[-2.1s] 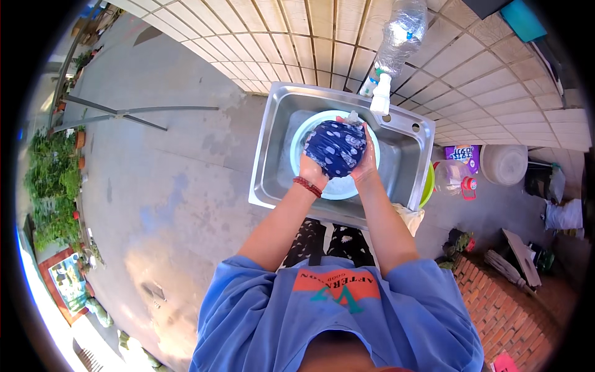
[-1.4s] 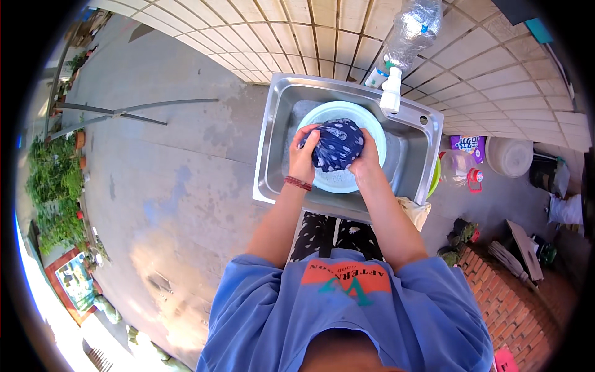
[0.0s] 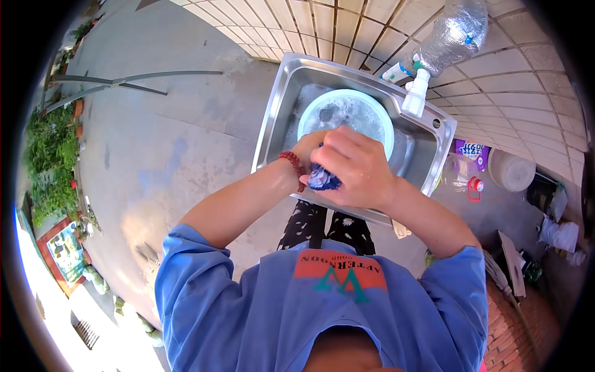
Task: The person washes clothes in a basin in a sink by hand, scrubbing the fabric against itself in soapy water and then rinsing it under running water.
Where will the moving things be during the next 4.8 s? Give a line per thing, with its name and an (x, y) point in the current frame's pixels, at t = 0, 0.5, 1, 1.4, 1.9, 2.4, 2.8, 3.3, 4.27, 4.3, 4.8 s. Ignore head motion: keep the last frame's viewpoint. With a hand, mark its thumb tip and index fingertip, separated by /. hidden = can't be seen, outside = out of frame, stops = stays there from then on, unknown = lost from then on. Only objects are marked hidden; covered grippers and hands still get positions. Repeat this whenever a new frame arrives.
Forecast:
navy patterned garment: (324, 178) (351, 162) (432, 96) (408, 89) stops
small dark grey cloth: hidden hidden (346, 142) (346, 142) (341, 145) (341, 139) (343, 132) (346, 140) (340, 135) (341, 130) (335, 135)
left hand: (353, 153)/(356, 154) (335, 145)/(325, 128) (411, 102)/(423, 76) (321, 128)/(320, 118) (327, 131)/(336, 136) (330, 123)/(337, 129) (331, 120)/(333, 127) (334, 124)/(341, 129) (319, 123)/(324, 127) (315, 122)/(319, 126) (327, 114)/(341, 123)
right hand: (313, 182)/(318, 161) (377, 171)/(387, 156) (463, 115)/(468, 105) (372, 152)/(372, 144) (341, 132)/(345, 126) (350, 121)/(353, 130) (349, 133)/(351, 136) (353, 122)/(356, 129) (360, 125)/(359, 132) (365, 126)/(363, 132) (330, 147)/(338, 155)

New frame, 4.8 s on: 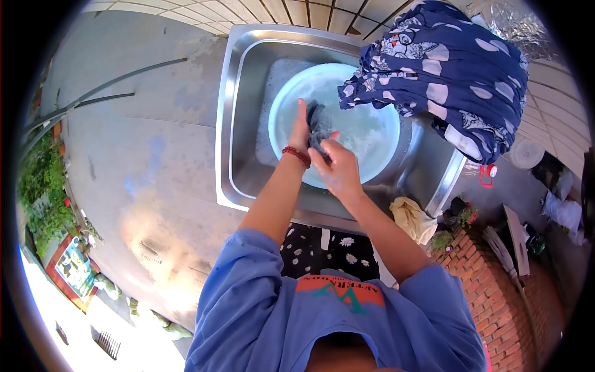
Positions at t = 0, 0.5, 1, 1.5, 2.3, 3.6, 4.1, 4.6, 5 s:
small dark grey cloth: (318, 130) (325, 116) (324, 128) (323, 120) (325, 126) (330, 126) (326, 141) (328, 128) (328, 133)
left hand: (306, 100)/(327, 108) (294, 113)/(299, 116) (307, 98)/(330, 112) (306, 121)/(298, 118) (298, 114)/(302, 113) (307, 112)/(304, 116) (304, 117)/(317, 128) (315, 111)/(311, 112) (306, 107)/(332, 122)
right hand: (314, 148)/(326, 156) (356, 120)/(358, 124) (308, 153)/(321, 161) (345, 129)/(349, 128) (342, 118)/(345, 123) (348, 124)/(348, 128) (335, 110)/(335, 123) (338, 128)/(341, 126) (306, 142)/(318, 152)

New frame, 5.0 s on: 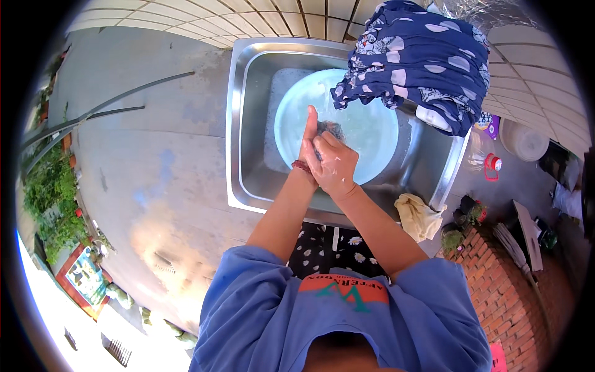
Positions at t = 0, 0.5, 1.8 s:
small dark grey cloth: (327, 133) (319, 158) (300, 166)
light blue plastic basin: (337, 127) (337, 127) (328, 144)
left hand: (307, 111)/(332, 124) (303, 137)/(308, 140) (290, 130)/(289, 136)
right hand: (308, 143)/(320, 152) (345, 119)/(350, 126) (367, 158)/(367, 162)

